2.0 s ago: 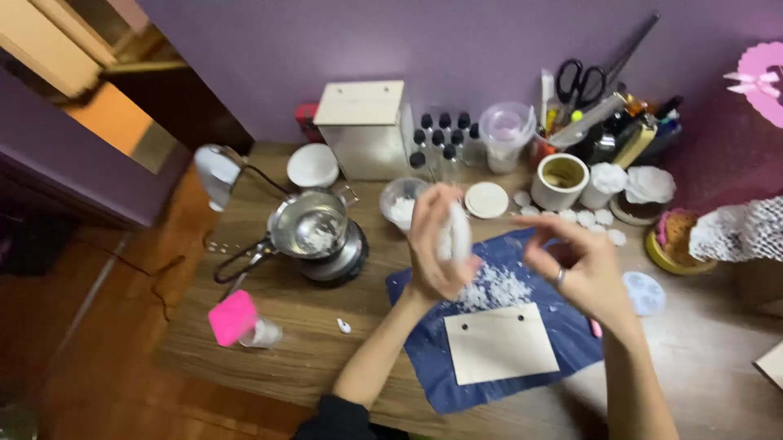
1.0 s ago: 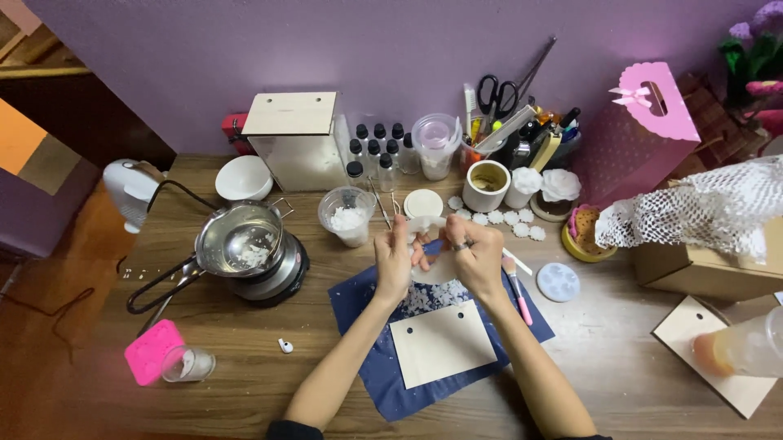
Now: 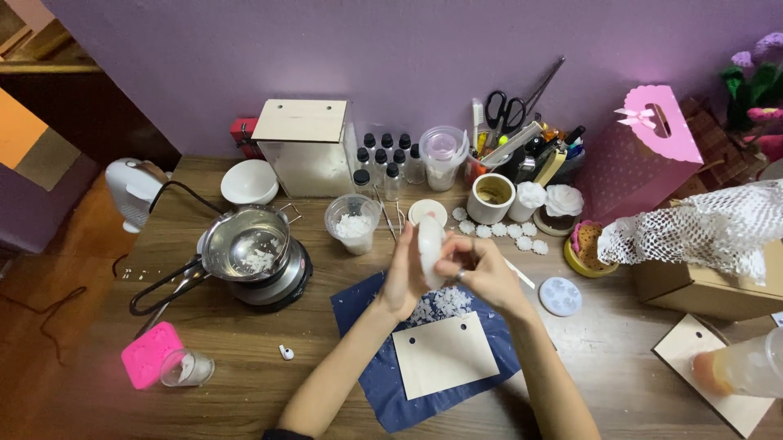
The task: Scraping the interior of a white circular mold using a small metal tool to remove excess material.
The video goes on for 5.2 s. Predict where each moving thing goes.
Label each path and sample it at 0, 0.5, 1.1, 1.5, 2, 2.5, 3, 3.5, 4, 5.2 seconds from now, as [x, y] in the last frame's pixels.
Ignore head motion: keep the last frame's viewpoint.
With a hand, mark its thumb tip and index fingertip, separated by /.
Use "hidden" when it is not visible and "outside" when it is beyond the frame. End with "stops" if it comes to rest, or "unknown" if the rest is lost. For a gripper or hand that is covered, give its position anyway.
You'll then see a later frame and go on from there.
white ring-shaped wax mold: [431, 251] [407, 250] [391, 250] [388, 248] [386, 247] [384, 260] [389, 274] [413, 265] [391, 274] [400, 268]
thin metal scraping tool: hidden hidden hidden [456, 268] [457, 284] [444, 277] [450, 289] [473, 272] [447, 278] [492, 290]
left hand: [406, 214]/[449, 224] [396, 232]/[423, 215] [355, 228]/[388, 215] [354, 226]/[391, 209] [341, 239]/[387, 198] [342, 260]/[385, 208] [359, 301]/[391, 234] [395, 300]/[426, 213] [370, 303]/[417, 220] [369, 287]/[434, 226]
right hand: [423, 265]/[428, 265] [399, 277]/[416, 280] [431, 259]/[436, 263] [454, 274]/[448, 263] [457, 289]/[456, 289] [448, 274]/[453, 280] [448, 286]/[452, 282] [468, 276]/[478, 270] [465, 296]/[454, 276] [507, 297]/[497, 284]

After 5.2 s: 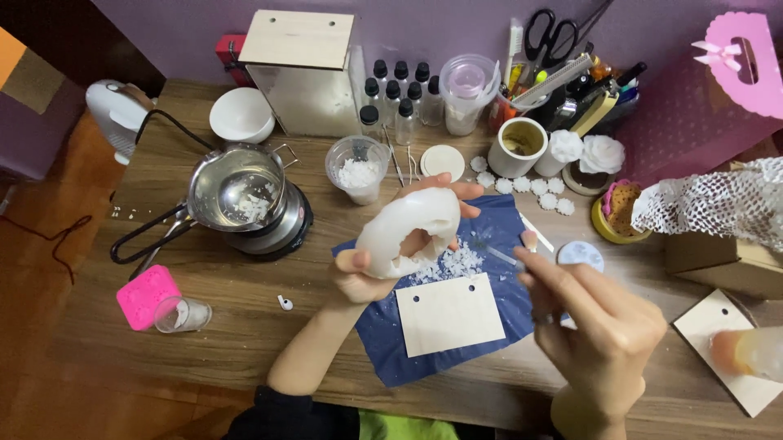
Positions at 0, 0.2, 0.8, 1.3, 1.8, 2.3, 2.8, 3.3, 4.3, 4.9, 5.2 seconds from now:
white ring-shaped wax mold: [407, 232] [404, 224] [425, 261] [443, 227] [434, 250] [427, 220] [458, 226] [449, 222] [440, 222] [428, 225] [422, 242]
thin metal scraping tool: [514, 262] [467, 298] [505, 272] [507, 252] [497, 265] [510, 240] [506, 242] [499, 238] [489, 238] [482, 237] [472, 255]
left hand: [368, 256]/[452, 181] [374, 251]/[439, 173] [408, 307]/[466, 206] [429, 253]/[486, 183] [403, 257]/[498, 232] [402, 233]/[479, 215] [463, 271]/[481, 174] [446, 247]/[481, 181] [429, 240]/[481, 191] [410, 239]/[478, 212] [395, 242]/[479, 242]
right hand: [531, 272]/[521, 255] [469, 304]/[480, 294] [523, 275]/[518, 266] [513, 253]/[515, 248] [505, 262]/[501, 260] [518, 239]/[514, 237] [519, 237]/[518, 255] [510, 237]/[509, 243] [509, 240]/[500, 247] [493, 238]/[489, 250] [479, 252]/[471, 260]

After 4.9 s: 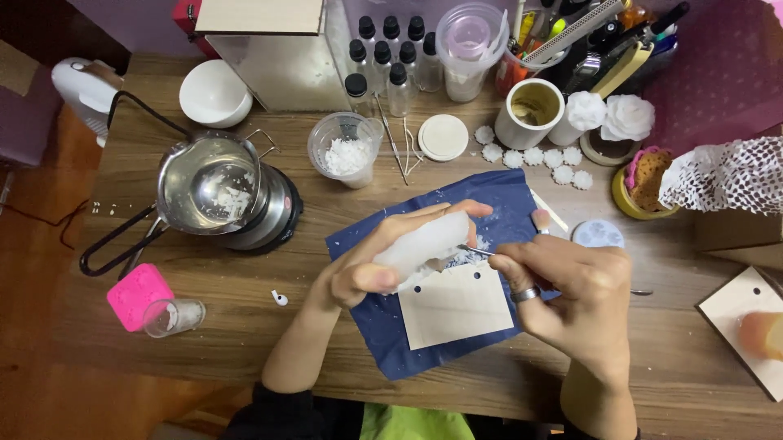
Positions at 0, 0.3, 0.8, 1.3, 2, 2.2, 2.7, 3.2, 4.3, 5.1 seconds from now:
white ring-shaped wax mold: [421, 248] [415, 269] [422, 248] [451, 264] [440, 252] [434, 254] [417, 254] [440, 237] [410, 230] [439, 244]
thin metal scraping tool: [488, 253] [476, 279] [501, 266] [520, 273] [506, 254] [502, 254] [523, 271] [505, 247] [469, 231] [502, 254]
left hand: [397, 278]/[482, 223] [378, 284]/[484, 258] [399, 298]/[472, 185] [446, 327]/[490, 208] [425, 291]/[501, 205] [415, 288]/[502, 214] [382, 290]/[493, 211] [433, 285]/[483, 180] [385, 249]/[480, 190] [434, 290]/[482, 181]
right hand: [501, 256]/[496, 267] [484, 277]/[475, 283] [513, 263]/[512, 270] [534, 270]/[531, 273] [522, 255]/[516, 263] [513, 258]/[511, 264] [522, 272]/[521, 275] [508, 245]/[519, 254] [481, 229]/[473, 246] [502, 250]/[513, 254]

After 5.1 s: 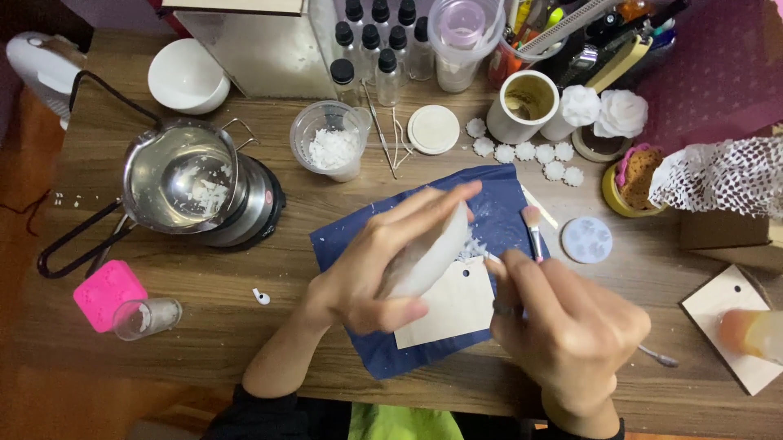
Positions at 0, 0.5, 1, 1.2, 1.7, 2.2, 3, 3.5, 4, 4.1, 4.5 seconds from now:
white ring-shaped wax mold: [431, 253] [416, 257] [405, 255] [413, 266] [428, 253] [425, 230] [423, 228] [419, 222] [399, 228] [402, 233] [401, 238]
thin metal scraping tool: [495, 259] [484, 262] [472, 256] [469, 268] [497, 257] [474, 227] [476, 223] [480, 212] [549, 237] [559, 237] [561, 251]
left hand: [425, 307]/[477, 183] [393, 297]/[477, 254] [378, 290]/[476, 224] [379, 289]/[489, 234] [416, 291]/[490, 212] [400, 238]/[484, 189] [401, 240]/[478, 188] [376, 212]/[484, 187] [385, 267]/[453, 169] [384, 269]/[461, 183] [380, 273]/[457, 214]
right hand: [496, 255]/[507, 258] [496, 256]/[497, 276] [485, 258]/[480, 262] [482, 268]/[470, 262] [502, 254]/[518, 279] [504, 225]/[496, 242] [489, 220]/[503, 245] [496, 215]/[489, 221] [527, 231]/[573, 259] [529, 224]/[595, 273] [510, 249]/[597, 280]

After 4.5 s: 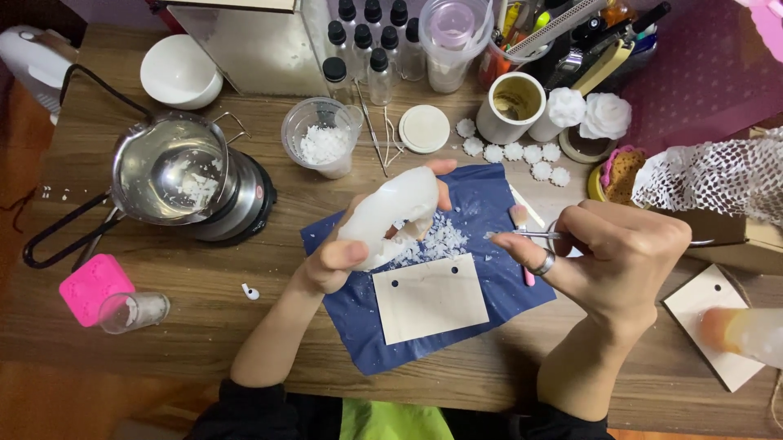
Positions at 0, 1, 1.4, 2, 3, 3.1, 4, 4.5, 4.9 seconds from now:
white ring-shaped wax mold: [388, 218] [385, 233] [402, 239] [400, 240] [437, 244] [437, 244] [437, 246] [418, 215] [466, 219]
thin metal scraping tool: [542, 235] [540, 218] [543, 227] [549, 227] [525, 284] [526, 282] [526, 268] [512, 210] [521, 231]
left hand: [366, 248]/[442, 198] [336, 248]/[458, 199] [361, 259]/[477, 205] [357, 258]/[477, 205] [436, 298]/[478, 194] [438, 297]/[474, 190] [429, 298]/[485, 194] [393, 257]/[452, 156] [392, 231]/[454, 163]
right hand: [493, 233]/[576, 263] [511, 207]/[574, 254] [517, 201]/[559, 252] [500, 223]/[577, 260] [470, 249]/[478, 244] [468, 248]/[475, 241] [477, 234]/[487, 245] [502, 222]/[493, 205] [494, 226]/[515, 179]

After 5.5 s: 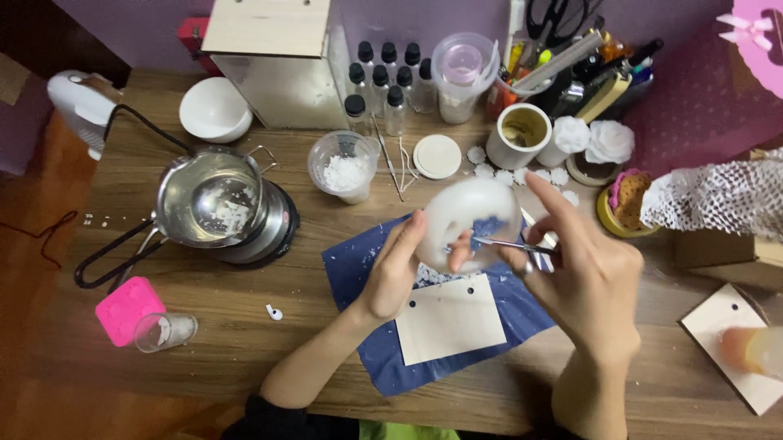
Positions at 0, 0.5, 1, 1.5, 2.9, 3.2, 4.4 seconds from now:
white ring-shaped wax mold: [469, 225] [443, 218] [428, 216] [428, 225] [403, 216] [386, 208] [424, 230]
thin metal scraping tool: [526, 247] [471, 267] [455, 281] [463, 308] [441, 286] [425, 267] [462, 309]
left hand: [419, 212]/[468, 244] [466, 279]/[442, 255] [470, 299]/[430, 251] [458, 325]/[436, 281] [441, 274]/[428, 258] [419, 251]/[416, 244] [455, 320]/[421, 284]
right hand: [497, 241]/[533, 178] [496, 280]/[483, 248] [513, 319]/[481, 283] [499, 333]/[480, 295] [462, 317]/[450, 279] [445, 291]/[434, 257] [497, 345]/[467, 299]

